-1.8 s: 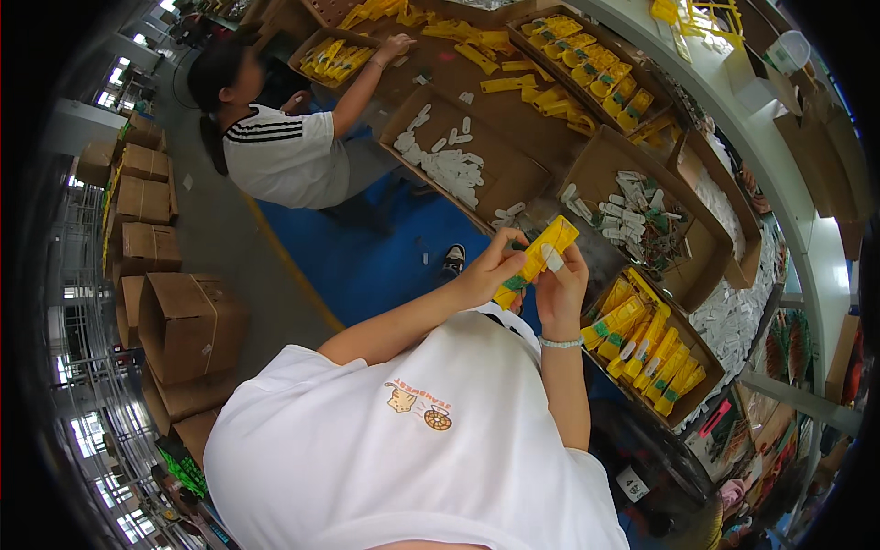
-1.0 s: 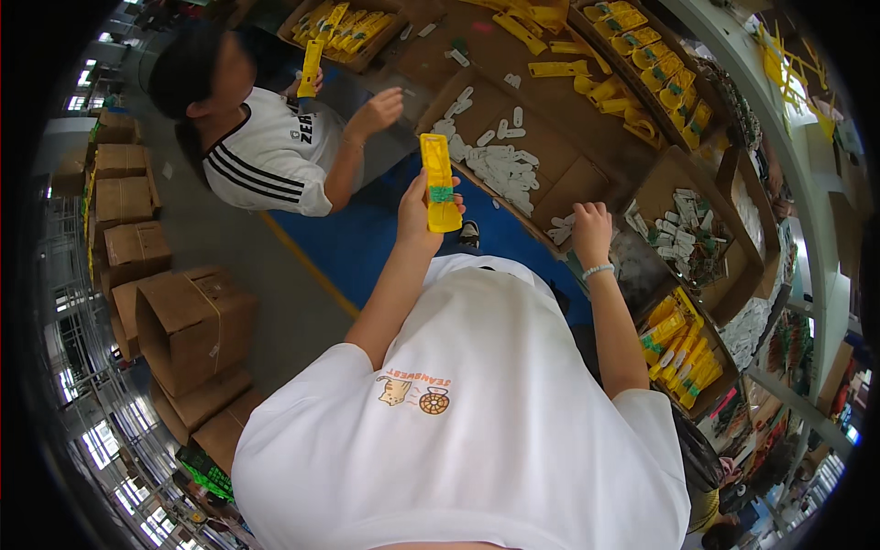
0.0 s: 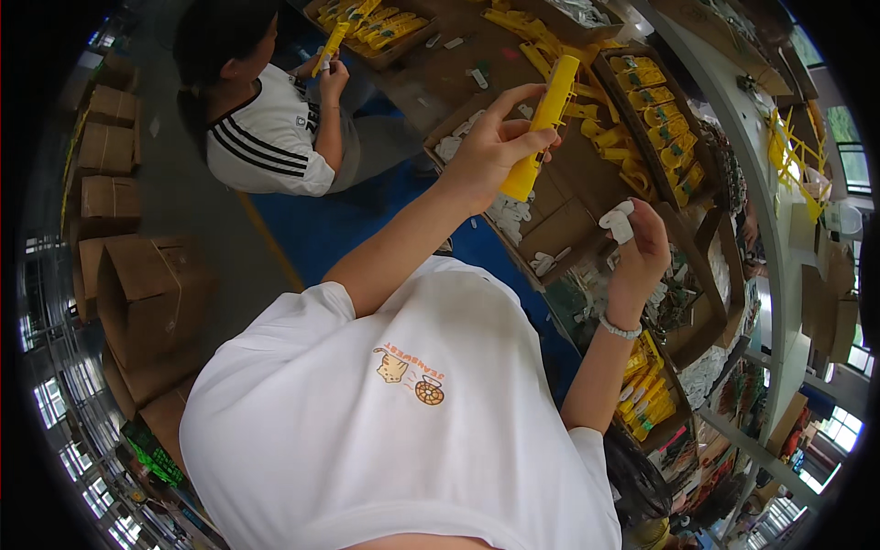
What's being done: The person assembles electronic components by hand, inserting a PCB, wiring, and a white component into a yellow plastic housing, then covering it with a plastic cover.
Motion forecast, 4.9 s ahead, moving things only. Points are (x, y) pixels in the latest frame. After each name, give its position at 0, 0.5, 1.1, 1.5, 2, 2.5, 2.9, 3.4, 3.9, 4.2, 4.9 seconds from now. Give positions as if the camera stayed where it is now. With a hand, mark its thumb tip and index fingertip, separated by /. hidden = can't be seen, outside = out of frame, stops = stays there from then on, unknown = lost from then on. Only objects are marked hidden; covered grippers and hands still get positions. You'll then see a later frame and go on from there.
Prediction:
yellow plastic housing with circuit board: (542, 126) (664, 244) (691, 336) (692, 349) (687, 354) (684, 331) (676, 313) (640, 307) (626, 335) (665, 424) (658, 420)
small white plastic cover: (616, 213) (672, 302) (687, 380) (687, 392) (679, 396) (677, 377) (674, 349) (639, 344) hidden hidden hidden
left hand: (553, 135)/(547, 95) (681, 250)/(693, 214) (708, 364)/(722, 332) (701, 385)/(720, 354) (691, 390)/(713, 361) (697, 369)/(714, 331) (691, 323)/(704, 316) (651, 324)/(665, 321) (605, 335)/(609, 326) (561, 322)/(565, 318) (387, 323)/(386, 320)
right hand: (618, 221)/(627, 203) (680, 317)/(696, 296) (692, 389)/(709, 375) (693, 399)/(704, 382) (687, 402)/(694, 389) (689, 383)/(699, 368) (668, 381)/(694, 372) (637, 366)/(658, 356) (624, 371)/(641, 368) (671, 430)/(683, 436) (671, 314)/(678, 311)

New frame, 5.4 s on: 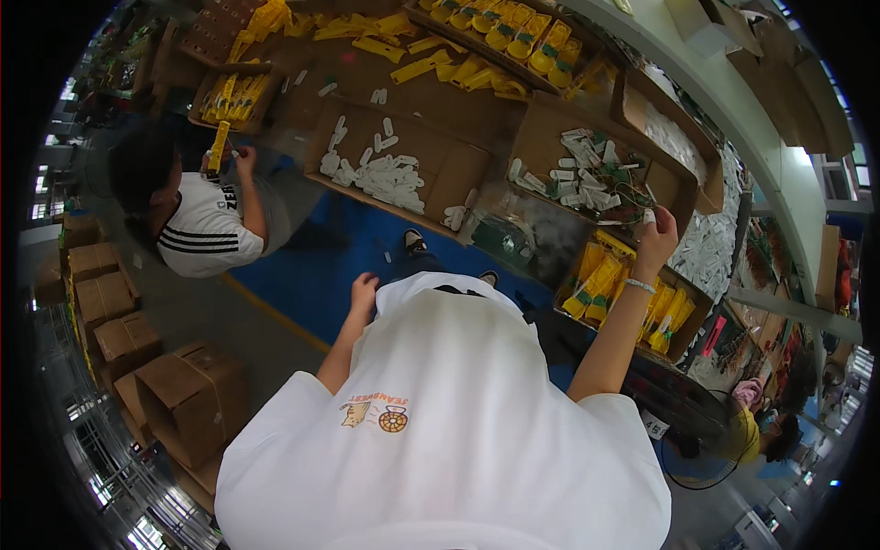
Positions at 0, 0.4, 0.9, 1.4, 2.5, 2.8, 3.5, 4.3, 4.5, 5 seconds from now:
green circuit board with wires: (631, 219) (644, 224) (645, 225) (659, 211) (514, 169) (511, 160) (510, 165) (513, 221) (556, 234) (598, 273)
yellow plastic housing: (419, 67) (419, 67) (419, 67) (419, 67) (419, 67) (419, 67) (410, 59) (529, 178) (579, 195) (628, 237)
left hand: (376, 278)/(376, 274) (413, 209)/(414, 201) (449, 212)/(456, 201) (517, 220)/(526, 207) (502, 175)/(509, 155) (440, 97)/(438, 83) (405, 66)/(400, 53) (508, 128)/(536, 121) (548, 198)/(559, 147) (592, 274)/(620, 205)
right hand: (651, 217)/(656, 206) (671, 231)/(673, 215) (675, 229)/(681, 212) (681, 219)/(686, 203) (531, 181)/(530, 167) (526, 170)/(529, 159) (528, 170)/(531, 162) (548, 229)/(542, 212) (581, 242)/(579, 226) (614, 279)/(619, 258)

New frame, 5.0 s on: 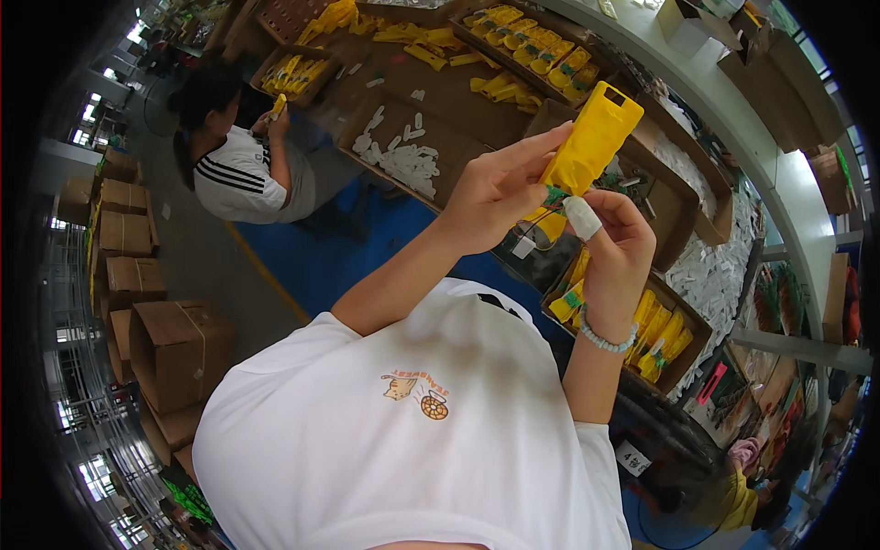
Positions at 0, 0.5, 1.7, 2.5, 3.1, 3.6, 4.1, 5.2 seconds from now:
green circuit board with wires: (555, 198) (574, 196) (551, 255) (492, 211) (430, 195) (345, 154) (375, 105) hidden
yellow plastic housing: (580, 158) (588, 160) (579, 223) (516, 175) (433, 172) (337, 139) (367, 92) (548, 159)
small white plastic cover: hidden hidden hidden hidden hidden hidden (436, 109) (539, 187)
left hand: (545, 190)/(567, 124) (557, 184)/(581, 116) (565, 206)/(588, 174) (504, 170)/(512, 157) (429, 168)/(442, 166) (330, 138)/(339, 138) (363, 90)/(375, 85) (541, 166)/(551, 139)
right hand: (576, 213)/(582, 195) (597, 208)/(607, 188) (635, 208)/(645, 176) (542, 186)/(530, 163) (468, 186)/(470, 176) (445, 162)/(444, 152) (442, 111)/(442, 103) (550, 194)/(555, 174)

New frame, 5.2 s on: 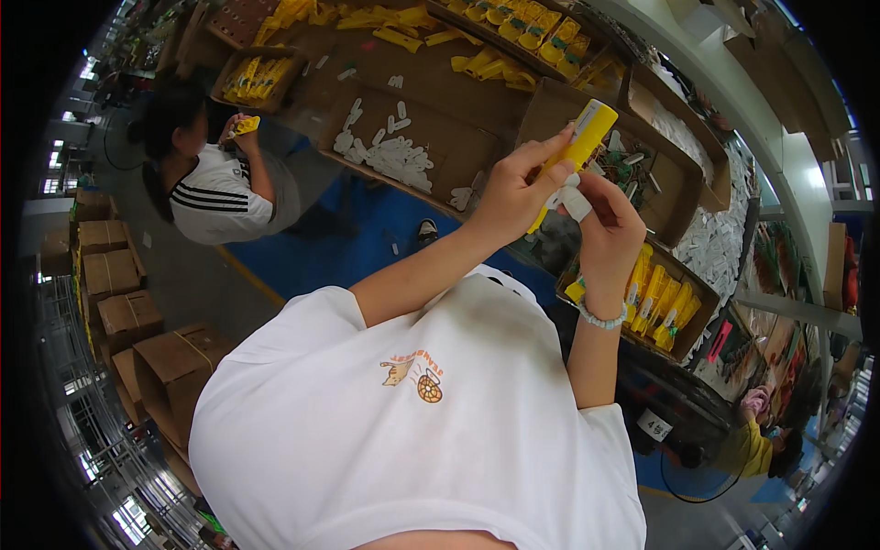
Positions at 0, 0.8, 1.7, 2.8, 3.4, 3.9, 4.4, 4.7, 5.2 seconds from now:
yellow plastic housing: (572, 162) (595, 183) (596, 192) (602, 190) (610, 183) (611, 187) (607, 180) (613, 182) (599, 172)
small white plastic cover: (562, 191) (613, 231) (615, 254) (603, 230) (607, 241) (613, 242) (612, 244) (613, 245) (606, 221)
left hand: (565, 169)/(569, 137) (602, 208)/(609, 171) (610, 220)/(622, 177) (612, 198)/(644, 208) (622, 209)/(639, 190) (625, 203)/(649, 195) (628, 204)/(657, 190) (633, 213)/(660, 194) (622, 186)/(654, 188)
right hand: (574, 198)/(578, 177) (622, 236)/(625, 224) (626, 253)/(628, 242) (650, 271)/(661, 257) (619, 259)/(633, 245) (626, 272)/(647, 263) (623, 269)/(644, 256) (624, 266)/(641, 257) (611, 282)/(628, 270)

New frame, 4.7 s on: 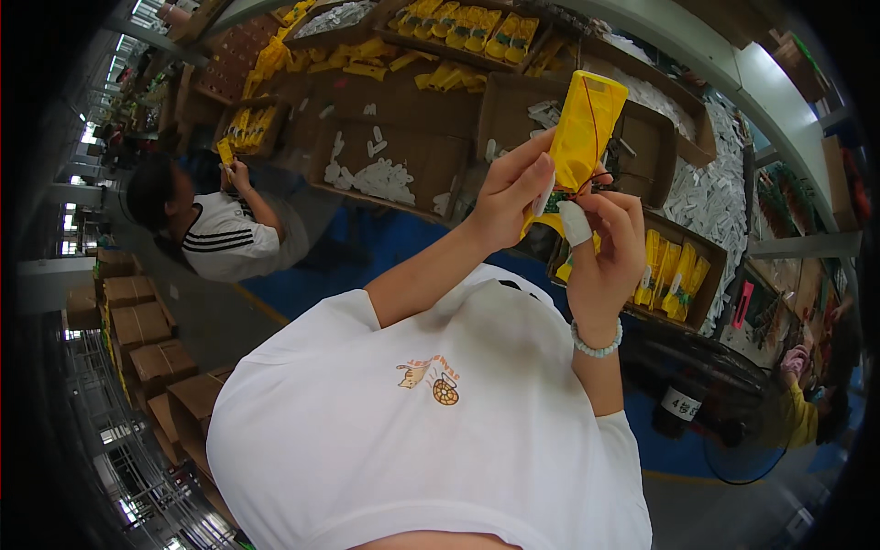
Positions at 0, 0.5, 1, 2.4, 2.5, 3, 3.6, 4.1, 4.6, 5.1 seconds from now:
green circuit board with wires: (557, 202) (547, 186) (546, 183) hidden hidden hidden hidden hidden hidden hidden
yellow plastic housing: (576, 153) (558, 146) (543, 157) (683, 277) (687, 281) (687, 281) (687, 281) (687, 281) hidden hidden
small white plastic cover: (542, 194) (527, 172) (528, 175) hidden hidden hidden hidden hidden hidden hidden
green circuit board with wires: hidden hidden hidden hidden hidden hidden (533, 164) (462, 134) (386, 139) (380, 144)
left hand: (541, 152)/(580, 131) (528, 131)/(574, 127) (522, 140)/(562, 135) (408, 272)/(405, 267) (402, 276)/(400, 272) (405, 238)/(404, 233) (407, 209)/(409, 202) (399, 143)/(408, 127) (375, 143)/(382, 130) (370, 145)/(377, 136)
right hand: (565, 215)/(579, 201) (554, 234)/(566, 216) (565, 274)/(572, 239) (676, 232)/(686, 228) (663, 201)/(669, 195) (632, 168)/(643, 165) (539, 163)/(544, 163) (478, 129)/(469, 109) (399, 141)/(397, 128) (394, 142)/(394, 138)

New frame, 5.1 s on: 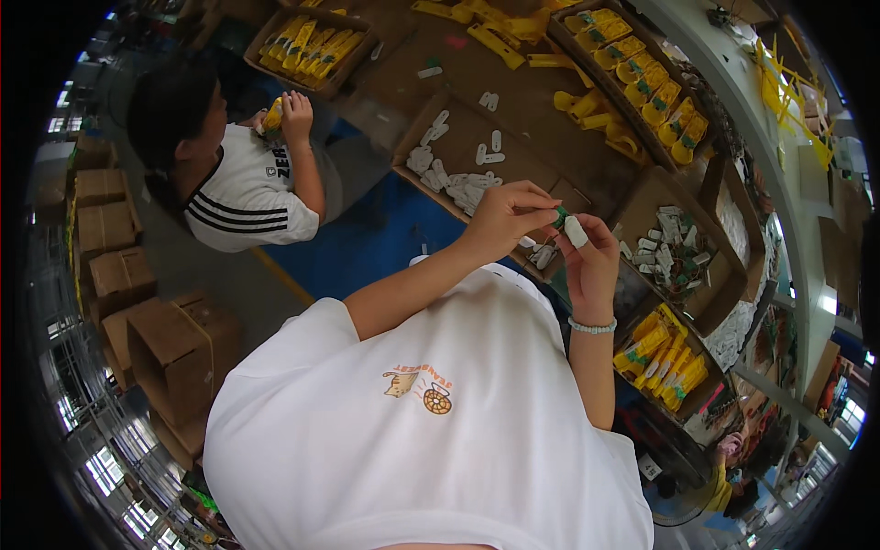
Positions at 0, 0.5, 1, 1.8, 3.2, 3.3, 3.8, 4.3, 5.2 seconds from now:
green circuit board with wires: (560, 217) (564, 240) (591, 311) (613, 272) (690, 371) (693, 374) (694, 390) (697, 387) (702, 330)
yellow plastic housing: (575, 103) (575, 103) (575, 100) (587, 177) (734, 383) (737, 387) (738, 404) (738, 399) (719, 335)
left hand: (553, 217)/(560, 205) (529, 174)/(533, 173) (587, 126)/(588, 116) (559, 103)/(575, 84) (687, 372)/(735, 334) (688, 376)/(736, 341) (705, 407)/(737, 350) (699, 386)/(741, 345) (716, 318)/(726, 272)
right hand: (576, 226)/(575, 217) (578, 248)/(578, 244) (601, 322)/(605, 319) (632, 281)/(636, 271) (696, 372)/(703, 362) (696, 375)/(704, 365) (696, 384)/(706, 374) (704, 385)/(719, 374) (680, 379)/(687, 370)

